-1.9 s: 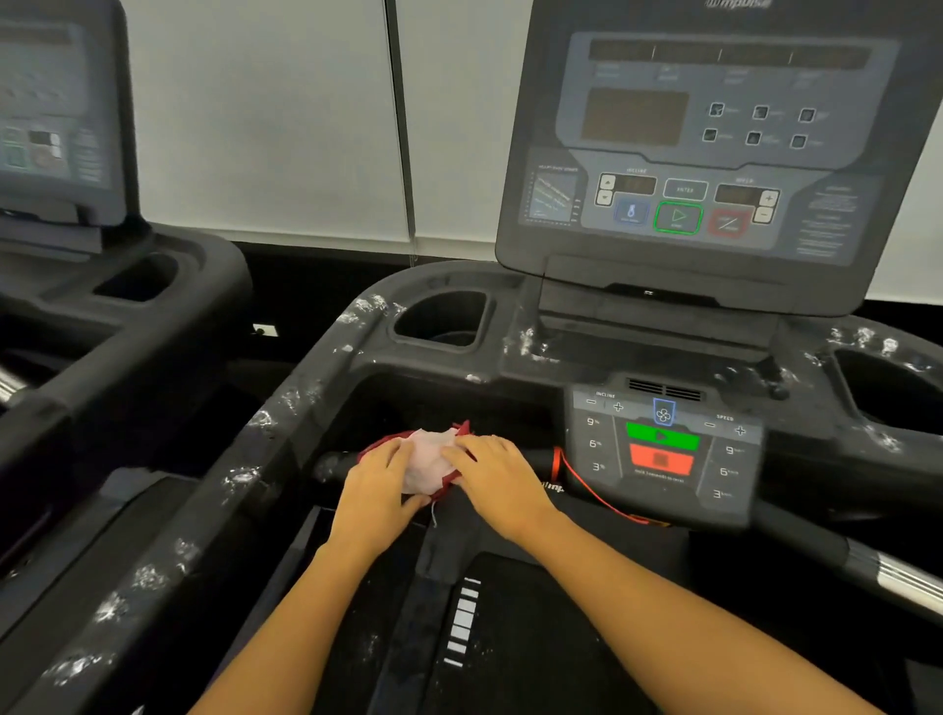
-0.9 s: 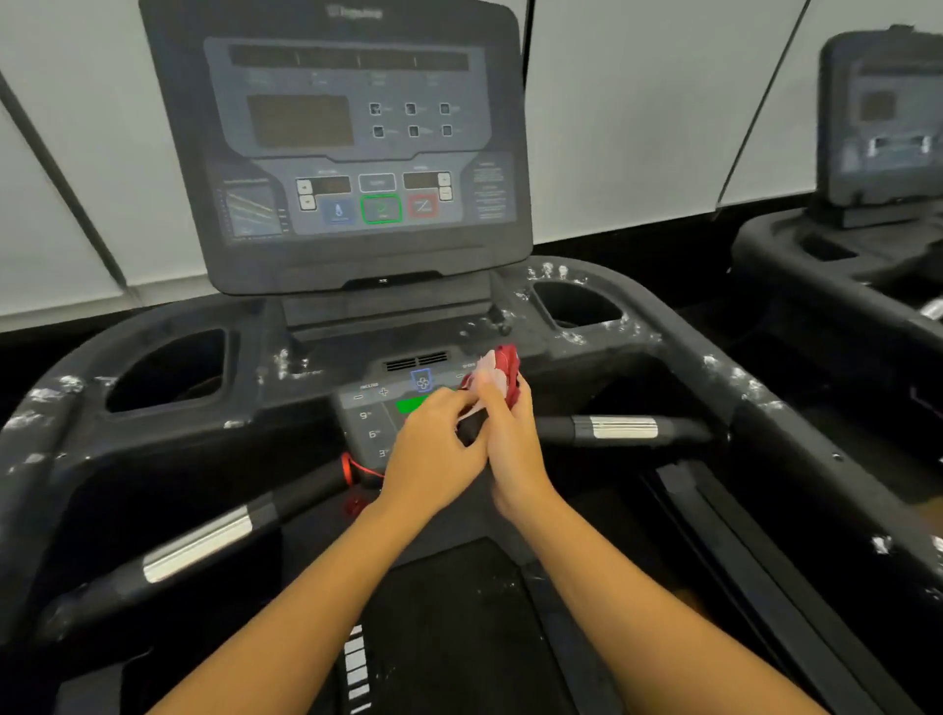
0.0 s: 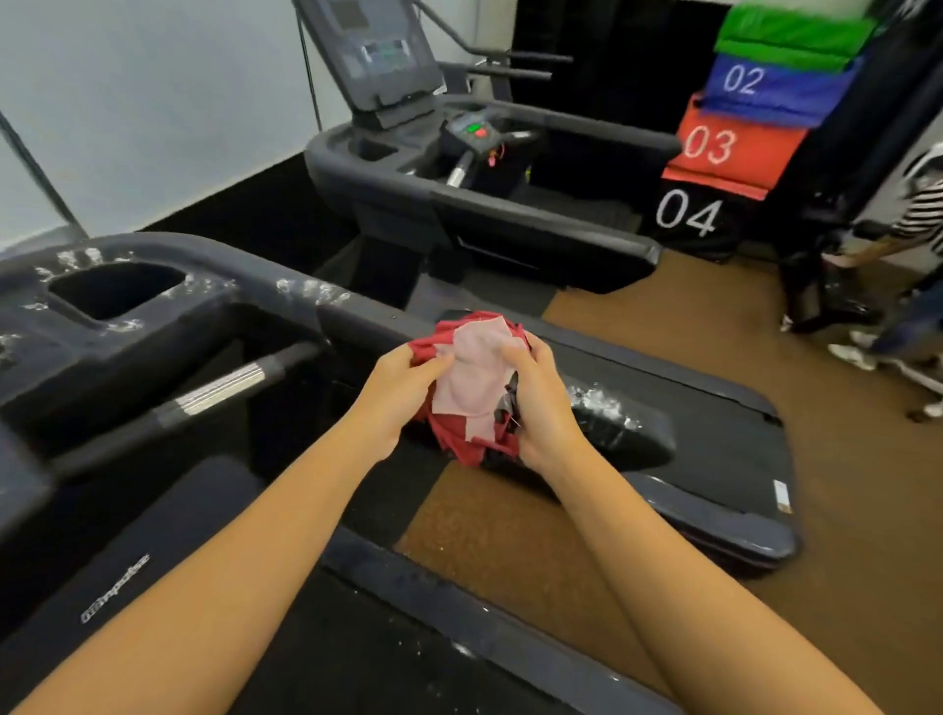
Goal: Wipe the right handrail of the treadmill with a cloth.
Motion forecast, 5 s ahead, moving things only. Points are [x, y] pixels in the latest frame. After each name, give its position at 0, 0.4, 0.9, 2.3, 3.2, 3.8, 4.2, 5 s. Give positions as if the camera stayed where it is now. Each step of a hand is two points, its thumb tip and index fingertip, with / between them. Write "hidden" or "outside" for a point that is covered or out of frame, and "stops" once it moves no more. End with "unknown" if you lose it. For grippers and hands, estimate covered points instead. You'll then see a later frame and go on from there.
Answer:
red, white and blue cloth: [471, 382] [575, 409] [641, 422] [631, 427] [587, 415] [623, 430] [582, 413] [539, 412]
left hand: [450, 354]/[457, 346] [570, 385]/[585, 375] [558, 401]/[560, 358] [538, 406]/[549, 363] [535, 410]/[547, 371] [538, 405]/[549, 363] [536, 404]/[547, 367] [546, 376]/[546, 388]
right hand: [499, 343]/[507, 329] [581, 383]/[589, 343] [630, 402]/[654, 367] [609, 382]/[608, 379] [566, 420]/[570, 388] [604, 424]/[612, 397] [560, 389]/[570, 374] [551, 387]/[548, 377]

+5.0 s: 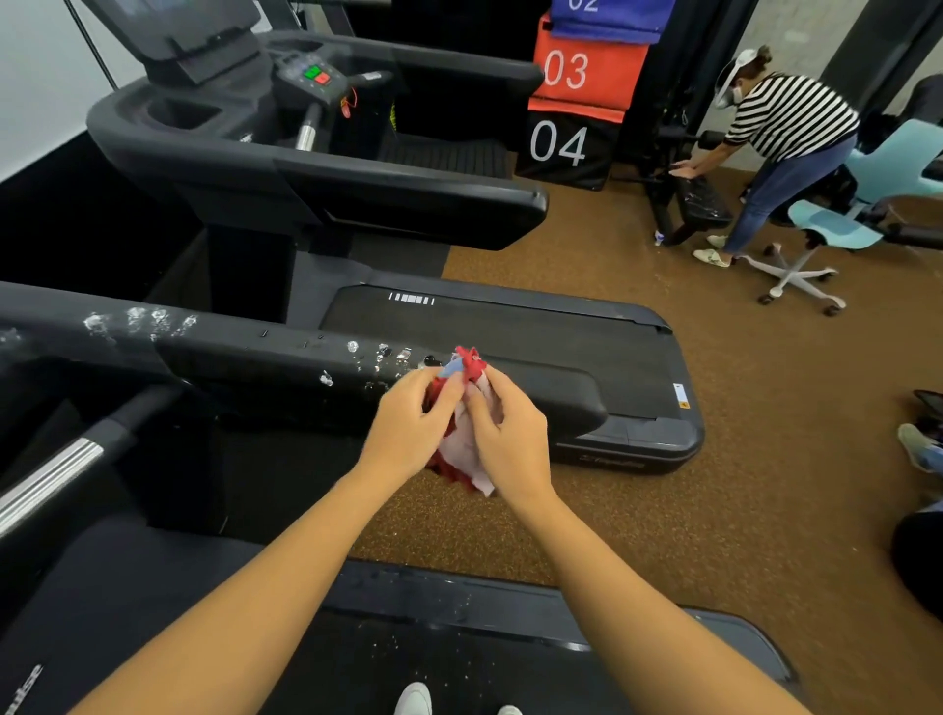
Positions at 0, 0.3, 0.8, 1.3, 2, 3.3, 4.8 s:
red, white and blue cloth: [461, 417] [448, 420] [435, 373] [420, 368] [405, 366] [380, 372] [371, 376]
left hand: [460, 376]/[463, 387] [444, 379]/[456, 375] [410, 327]/[406, 333] [480, 394]/[475, 356] [452, 372]/[455, 354] [436, 352]/[421, 345] [413, 394]/[407, 351]
right hand: [468, 386]/[462, 374] [484, 358]/[449, 361] [501, 356]/[505, 371] stops

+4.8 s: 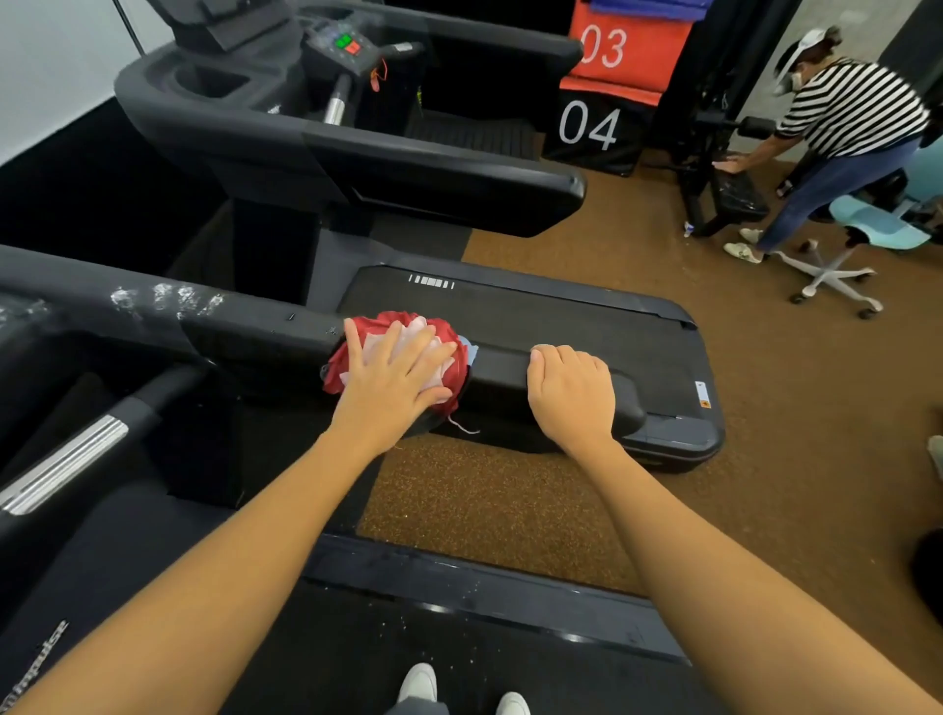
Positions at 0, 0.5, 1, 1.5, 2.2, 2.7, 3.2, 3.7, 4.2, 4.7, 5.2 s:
red, white and blue cloth: [399, 366] [330, 353] [336, 379] [370, 418] [343, 365] [409, 323] [385, 348] [374, 349] [370, 349] [366, 369] [361, 374]
left hand: [442, 387]/[437, 341] [384, 366]/[364, 331] [365, 350]/[366, 327] [381, 365]/[391, 367] [307, 329]/[346, 325] [299, 334]/[299, 313] [270, 355]/[256, 294] [272, 346]/[262, 289] stops
right hand: [543, 352]/[539, 367] [542, 350]/[539, 372] [534, 351]/[527, 340] [352, 444]/[336, 411] [336, 364]/[343, 307] [399, 323]/[420, 268] [329, 336]/[336, 318] [326, 326]/[337, 315] [328, 318]/[330, 322] [323, 366]/[337, 335] [329, 378]/[337, 341]

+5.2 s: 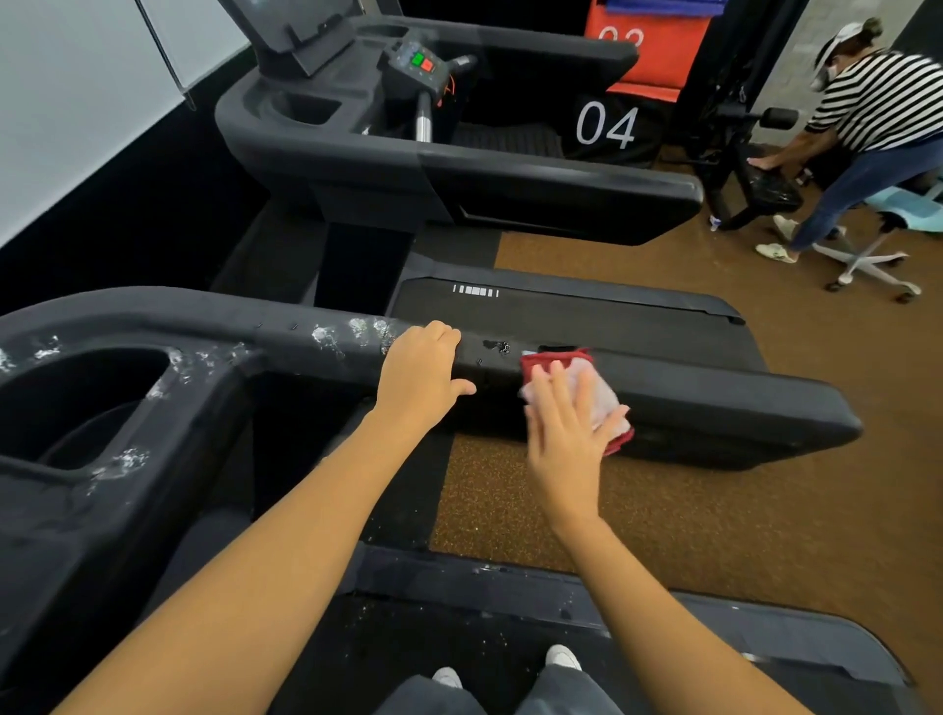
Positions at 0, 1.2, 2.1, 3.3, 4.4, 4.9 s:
red, white and blue cloth: [575, 400] [550, 367] [530, 366] [470, 455] [397, 360] [400, 353]
left hand: [477, 376]/[456, 323] [477, 379]/[455, 322] [475, 377]/[456, 321] [481, 439]/[484, 429] [435, 355]/[424, 333] [445, 351]/[439, 331]
right hand: [538, 405]/[544, 367] [507, 334]/[496, 322] [495, 378]/[471, 347] [492, 377]/[446, 389] [493, 331]/[499, 346] [493, 330]/[497, 338]

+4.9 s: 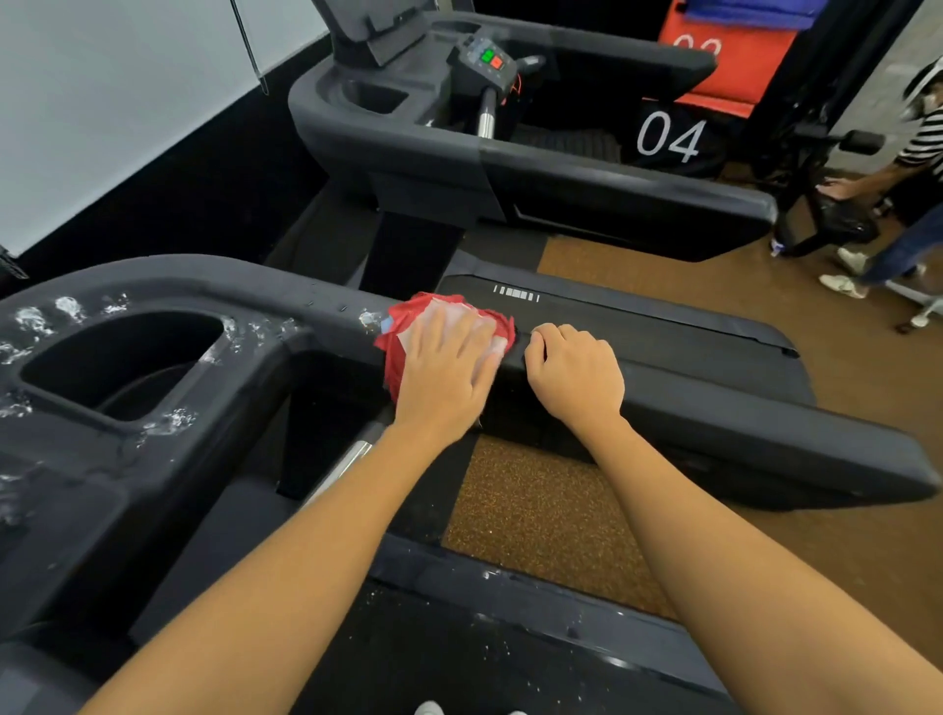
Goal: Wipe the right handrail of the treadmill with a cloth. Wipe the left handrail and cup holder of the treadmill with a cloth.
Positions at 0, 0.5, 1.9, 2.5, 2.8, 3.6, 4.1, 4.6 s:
red, white and blue cloth: [443, 346] [431, 346] [407, 336] [396, 337] [407, 352] [466, 383] [430, 376] [397, 325]
left hand: [489, 350]/[485, 329] [475, 344]/[474, 329] [449, 325]/[456, 317] [437, 333]/[437, 320] [444, 345]/[441, 334] [507, 408]/[510, 390] [414, 332]/[437, 330] [276, 383]/[274, 354]
right hand: [540, 334]/[542, 342] [541, 334]/[542, 345] [542, 334]/[541, 342] [541, 334]/[540, 344] [541, 334]/[540, 344] [546, 331]/[543, 348] [420, 354]/[425, 319] [370, 332]/[395, 271]

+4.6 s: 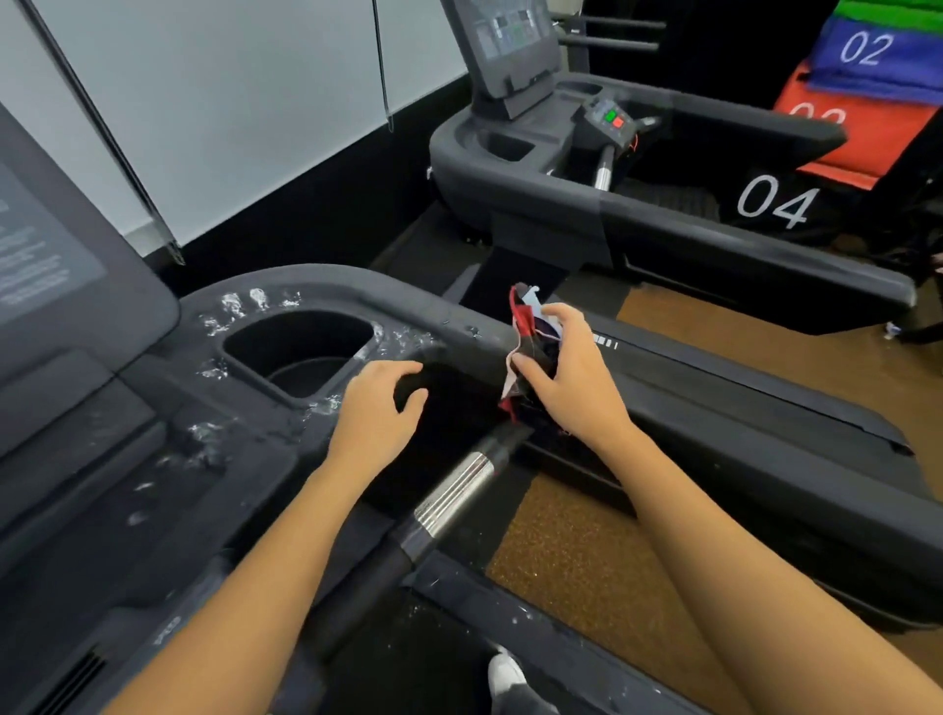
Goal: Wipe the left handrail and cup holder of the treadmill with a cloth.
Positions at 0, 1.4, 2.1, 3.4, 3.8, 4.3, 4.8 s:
red, white and blue cloth: [535, 354] [476, 339] [477, 345] [486, 349] [589, 378] [570, 369] [548, 354]
left hand: [421, 387]/[420, 362] [394, 376]/[365, 339] stops
right hand: [512, 356]/[539, 306] [446, 364]/[446, 319] [463, 374]/[443, 334] [474, 374]/[459, 336] [542, 377]/[560, 339] [523, 358]/[544, 331] [502, 348]/[519, 324]

